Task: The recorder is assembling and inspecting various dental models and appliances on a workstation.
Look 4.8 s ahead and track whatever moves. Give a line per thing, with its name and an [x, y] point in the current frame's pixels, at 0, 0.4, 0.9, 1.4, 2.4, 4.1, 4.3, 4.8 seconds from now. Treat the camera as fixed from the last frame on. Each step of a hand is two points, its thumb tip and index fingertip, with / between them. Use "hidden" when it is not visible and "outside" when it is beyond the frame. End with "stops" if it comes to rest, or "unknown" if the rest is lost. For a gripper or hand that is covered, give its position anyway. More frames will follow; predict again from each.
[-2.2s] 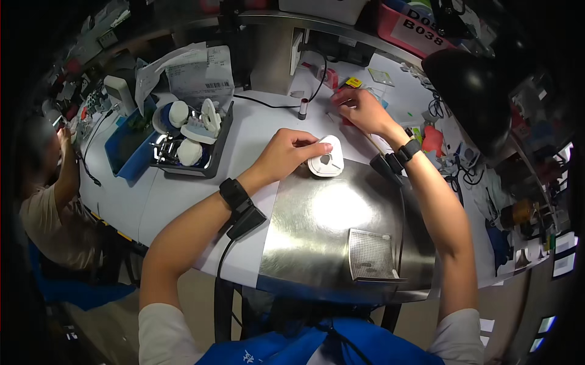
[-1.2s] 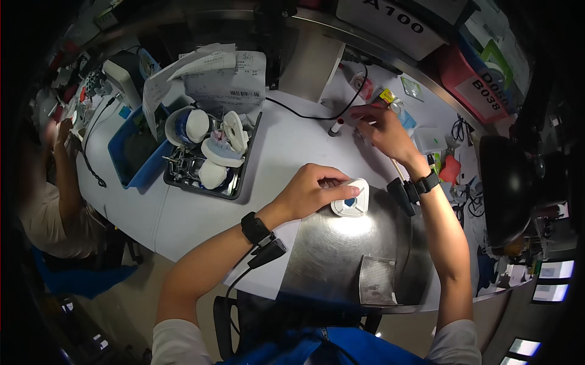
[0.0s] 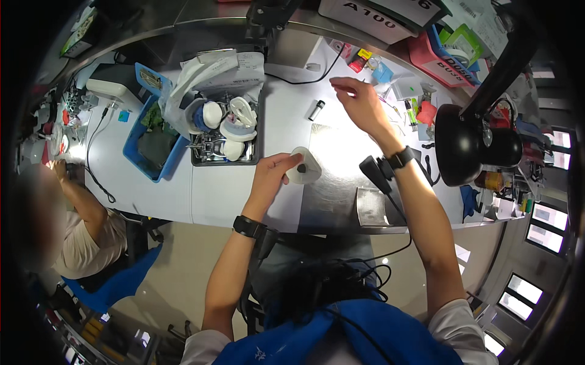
blue-grey dental arch model with white bridge: [304, 166] [306, 174] [306, 182] [312, 176] [311, 170] [366, 168] [370, 164] [367, 174]
left hand: [297, 158]/[300, 166] [302, 163]/[304, 176] [302, 172]/[302, 178] [306, 168]/[308, 177] [311, 174]/[311, 163] [369, 178]/[372, 159] [367, 172]/[370, 156] [361, 182]/[366, 167]
right hand: [340, 92]/[333, 81] [322, 51]/[321, 40] [322, 46]/[320, 38] [325, 70]/[323, 61] [320, 106]/[320, 93] [375, 175]/[373, 157] [374, 172]/[372, 153] [371, 180]/[370, 164]

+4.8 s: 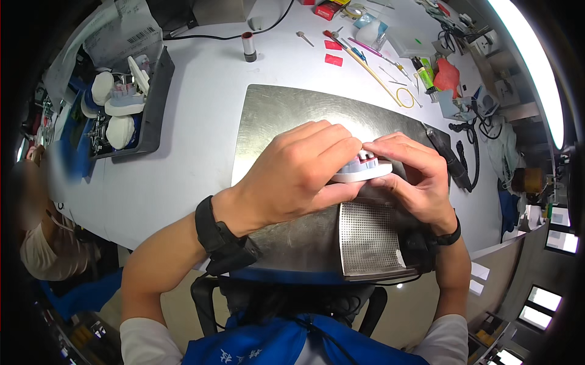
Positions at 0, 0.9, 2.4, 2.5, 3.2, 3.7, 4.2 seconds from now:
blue-grey dental arch model with white bridge: [362, 168] [350, 159] [353, 156] [354, 156] [366, 171] [352, 124] [361, 168]
left hand: [351, 184]/[357, 151] [346, 174]/[347, 142] [336, 164]/[339, 135] [336, 164]/[339, 135] [333, 175]/[338, 140] [331, 146]/[344, 105] [331, 157]/[336, 120]
right hand: [372, 182]/[365, 147] [370, 172]/[359, 140] [353, 177]/[351, 127] [353, 176]/[351, 127] [351, 191]/[359, 142] [361, 185]/[363, 104] [363, 194]/[380, 140]

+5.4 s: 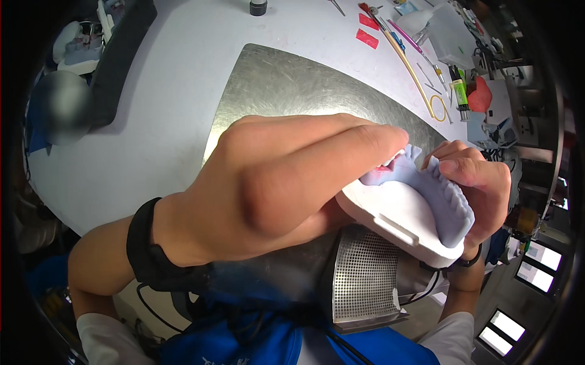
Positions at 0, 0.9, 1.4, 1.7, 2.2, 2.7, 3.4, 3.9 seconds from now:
blue-grey dental arch model with white bridge: [409, 203] [394, 168] [393, 167] [401, 157] [386, 190] [400, 210] [377, 200] [372, 209]
left hand: [367, 194]/[392, 135] [379, 201]/[379, 160] [372, 194]/[379, 156] [373, 182]/[387, 148] [332, 178]/[359, 137] [349, 197]/[385, 144] [362, 223]/[377, 160] [363, 225]/[359, 174]
right hand: [407, 239]/[445, 164] [399, 181]/[399, 154] [397, 178]/[401, 138] [404, 171]/[407, 142] [376, 201]/[408, 159] [390, 206]/[429, 167] [379, 216]/[401, 160] [391, 213]/[389, 175]

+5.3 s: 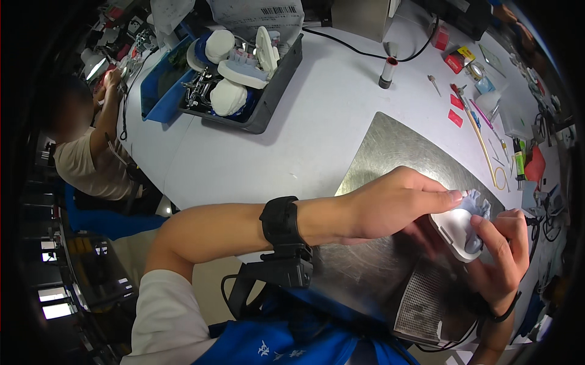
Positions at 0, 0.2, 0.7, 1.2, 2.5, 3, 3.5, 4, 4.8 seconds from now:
blue-grey dental arch model with white bridge: [462, 224] [453, 218] [455, 232] [454, 232] [461, 234] [466, 222] [460, 223] [454, 222] [454, 238]
left hand: [459, 190]/[462, 215] [444, 185]/[461, 200] [448, 189]/[444, 226] [449, 185]/[453, 221] [458, 195]/[446, 229] [456, 213]/[460, 198] [427, 224]/[431, 208] [416, 221]/[447, 192] [422, 229]/[454, 200]
right hand: [468, 247]/[479, 217] [449, 264]/[485, 189] [446, 313]/[473, 191] [454, 311]/[480, 182] [451, 296]/[474, 189] [451, 267]/[478, 189] [474, 246]/[464, 195] [457, 262]/[465, 207] [476, 298]/[468, 189]

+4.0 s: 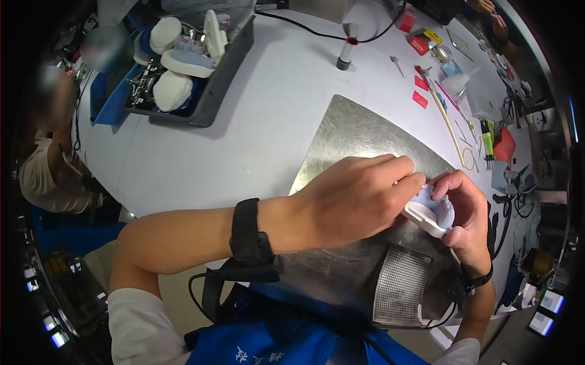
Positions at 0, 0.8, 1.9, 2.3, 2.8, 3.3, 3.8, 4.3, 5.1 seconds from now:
blue-grey dental arch model with white bridge: [429, 210] [430, 227] [448, 237] [449, 233] [423, 216] [420, 218] [425, 208] [430, 226] [440, 230]
left hand: [388, 210]/[420, 179] [395, 218]/[429, 188] [403, 227]/[435, 195] [403, 232]/[429, 193] [396, 220]/[432, 187] [403, 228]/[431, 190] [398, 210]/[423, 178] [403, 214]/[438, 178] [403, 221]/[435, 183]
right hand: [435, 251]/[439, 193] [460, 289]/[441, 175] [472, 292]/[478, 179] [491, 260]/[472, 178] [449, 245]/[434, 204] [446, 231]/[435, 213] [455, 244]/[445, 189] [427, 246]/[465, 207] [441, 260]/[468, 208]

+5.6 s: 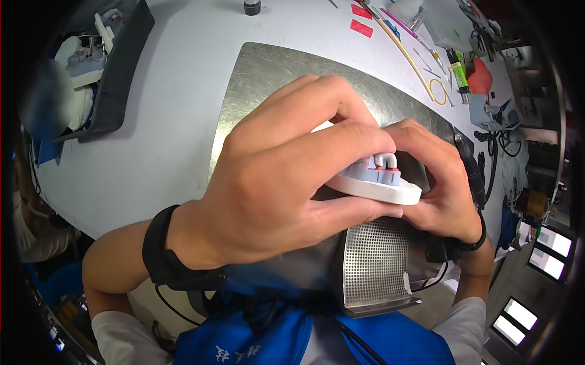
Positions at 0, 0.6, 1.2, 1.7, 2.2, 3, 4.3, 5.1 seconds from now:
blue-grey dental arch model with white bridge: [375, 177] [388, 165] [389, 191] [381, 162] [358, 111] [330, 115] hidden [324, 98]
grey dental model with pink gum on white base: [87, 67] [87, 67] [87, 67] [87, 67] [87, 67] [87, 67] [145, 95] hidden
opposing dental model with white base: [104, 33] [104, 33] [104, 33] [104, 33] [104, 33] [104, 33] [106, 201] [154, 138]
left hand: [361, 198]/[384, 143] [350, 178]/[388, 133] [348, 172]/[376, 132] [338, 161]/[371, 117] [361, 148]/[357, 43] [333, 153]/[339, 56] [135, 234]/[104, 188] [189, 189]/[165, 106]
right hand: [375, 192]/[373, 142] [393, 178]/[400, 129] [380, 213]/[420, 166] [392, 191]/[402, 150] [382, 119]/[373, 87] [389, 89]/[389, 75] [169, 121]/[141, 105] [218, 162]/[215, 145]

